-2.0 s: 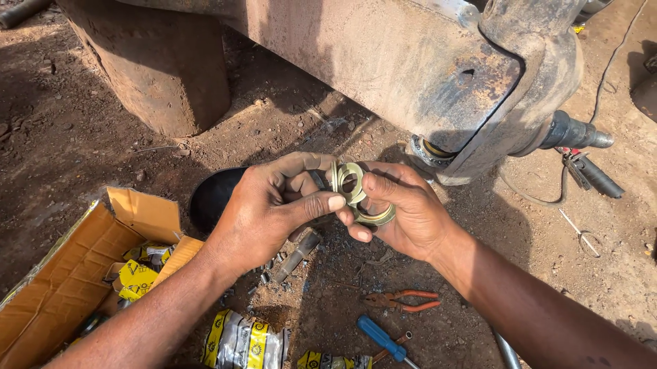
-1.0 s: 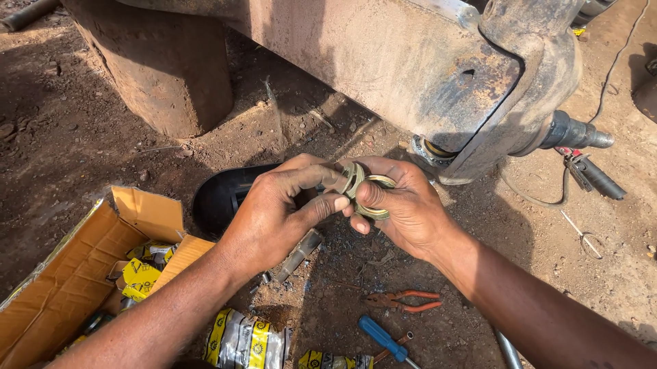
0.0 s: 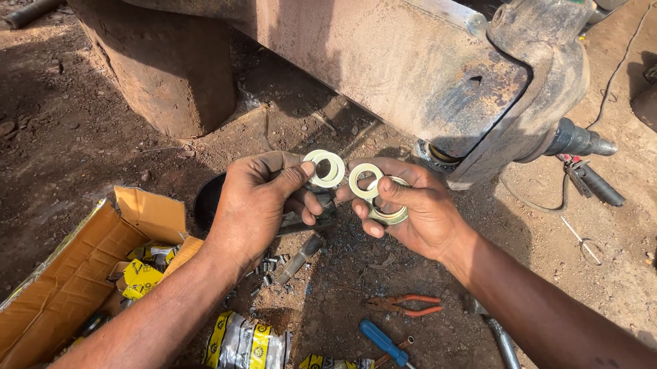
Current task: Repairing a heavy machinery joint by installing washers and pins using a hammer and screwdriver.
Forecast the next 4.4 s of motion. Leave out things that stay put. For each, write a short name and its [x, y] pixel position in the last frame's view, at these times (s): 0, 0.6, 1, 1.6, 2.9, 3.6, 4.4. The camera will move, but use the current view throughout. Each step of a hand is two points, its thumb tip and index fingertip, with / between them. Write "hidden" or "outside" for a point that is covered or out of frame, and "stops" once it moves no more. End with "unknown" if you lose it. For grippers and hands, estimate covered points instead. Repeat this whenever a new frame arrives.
stack of large brass rings: [388, 203] [354, 214] [362, 216] [377, 215] [386, 214] [373, 235] [375, 236]
bunch of small shiny washers: [323, 169] [315, 200] [139, 274] hidden hidden hidden hidden
left hand: [308, 165]/[319, 177] [305, 198]/[309, 205] [118, 259]/[114, 266] [76, 315]/[76, 307] [85, 301]/[76, 259] outside [64, 289]/[68, 277]
right hand: [382, 176]/[352, 167] [332, 200]/[314, 180] [347, 200]/[337, 185] [358, 198]/[352, 184] [368, 195]/[352, 180] [354, 244]/[345, 239] [358, 242]/[348, 237]

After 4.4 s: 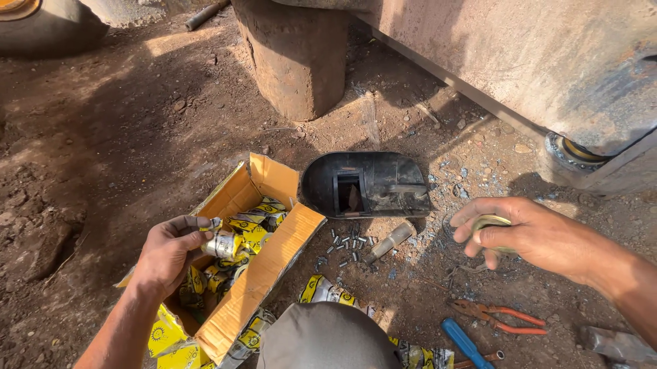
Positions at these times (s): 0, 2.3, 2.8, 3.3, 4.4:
black welding mask: [364, 186] [380, 181] [376, 180] [373, 187] [373, 187]
left hand: [207, 233]/[210, 224] [373, 224]/[356, 209] [377, 229]/[364, 215] [422, 247]/[411, 239] [534, 233]/[533, 227]

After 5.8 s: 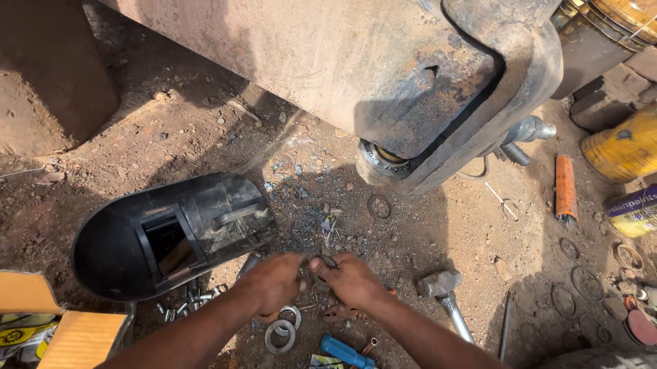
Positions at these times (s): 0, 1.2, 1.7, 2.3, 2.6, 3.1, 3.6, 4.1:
thick grey steel washer: [322, 263] [402, 173] [405, 175] [403, 163] [404, 174] [360, 225] [352, 217] [392, 191]
left hand: [302, 279]/[295, 267] [390, 153]/[397, 132] [391, 153]/[398, 137] [387, 154]/[395, 145] [388, 152]/[396, 139] [393, 164]/[393, 137] [392, 163]/[398, 135] [392, 163]/[399, 137]
right hand: [313, 263]/[323, 282] [410, 192]/[398, 182] [410, 193]/[402, 183] [423, 177]/[401, 168] [423, 191]/[400, 181] [382, 222]/[419, 185] [376, 212]/[422, 173] [401, 205]/[392, 194]

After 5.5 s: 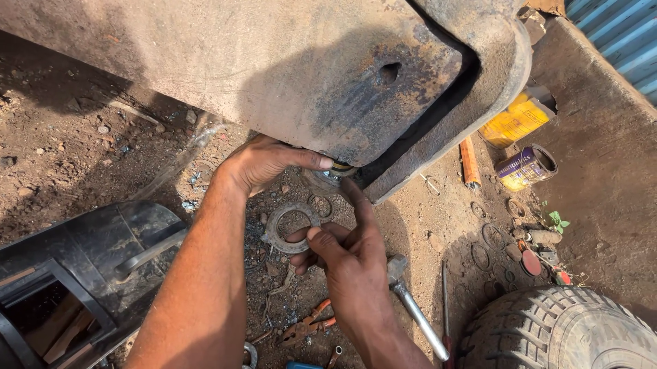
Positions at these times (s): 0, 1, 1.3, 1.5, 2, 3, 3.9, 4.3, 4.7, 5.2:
thick grey steel washer: [293, 228] [332, 192] [333, 193] [332, 199] [287, 234] [309, 218] [304, 218] [337, 210] [336, 199] [335, 198]
left hand: [325, 173]/[323, 145] [326, 166]/[327, 127] [326, 167]/[329, 130] [327, 168]/[330, 128] [326, 167]/[332, 127] [322, 166]/[327, 136] [327, 169]/[332, 131] stops
right hand: [319, 232]/[353, 183] [340, 213]/[333, 201] [344, 210]/[333, 203] [344, 219]/[333, 210] [318, 226]/[352, 185] [332, 218]/[348, 178] [329, 216]/[349, 179] [345, 227]/[344, 209] [343, 219]/[337, 209] [342, 218]/[334, 209]

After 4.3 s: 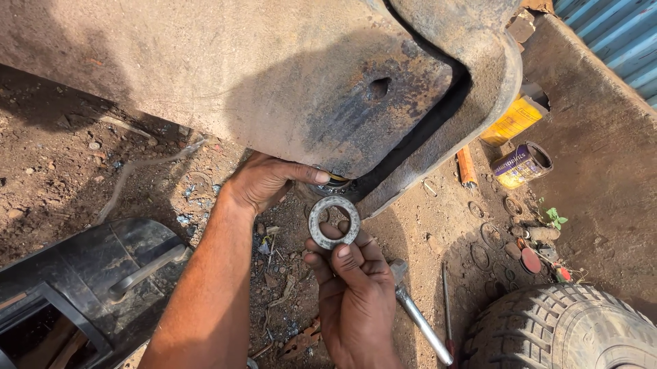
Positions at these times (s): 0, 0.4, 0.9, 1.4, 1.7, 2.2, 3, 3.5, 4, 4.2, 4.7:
thick grey steel washer: [334, 222] [332, 210] [331, 210] [333, 206] [332, 202] [337, 194] [332, 191] [332, 190] [329, 196] [325, 188] [338, 185]
metal-handled sledge hammer: [396, 273] [396, 273] [396, 273] [396, 273] [396, 273] [396, 273] [396, 273] [396, 273] [396, 286] [392, 285] [383, 292]
left hand: [321, 182]/[326, 136] [322, 183]/[325, 138] [322, 183]/[326, 139] [321, 180]/[323, 135] [317, 177]/[321, 134] [314, 174]/[322, 138] [308, 195]/[311, 169] [316, 196]/[318, 169] [320, 206]/[315, 181] [313, 203]/[301, 189] [316, 190]/[316, 169]
right hand: [342, 241]/[340, 220] [340, 232]/[334, 220] [339, 230]/[330, 221] [346, 226]/[337, 222] [336, 222]/[328, 213] [357, 214]/[340, 210] [345, 205]/[318, 205] [306, 249]/[297, 278] [393, 321]/[405, 298] [397, 315]/[412, 305] [390, 331]/[390, 337]

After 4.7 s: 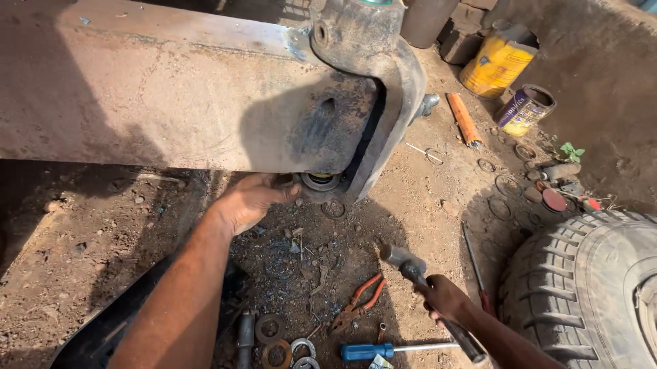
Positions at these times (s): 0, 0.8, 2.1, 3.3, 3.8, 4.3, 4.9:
metal-handled sledge hammer: [402, 259] [307, 265] [290, 229] [266, 267] [262, 248] [253, 243] [270, 242]
left hand: [300, 193]/[301, 172] [290, 186]/[301, 165] [291, 182]/[297, 175] [289, 184]/[300, 172] [289, 177]/[296, 167] [289, 183]/[294, 167] [291, 185]/[296, 174]
right hand: [417, 292]/[420, 297] [363, 279]/[355, 279] [337, 284]/[334, 262] [298, 322]/[311, 298] [290, 281]/[314, 284] [284, 273]/[312, 286] [301, 278]/[322, 291]

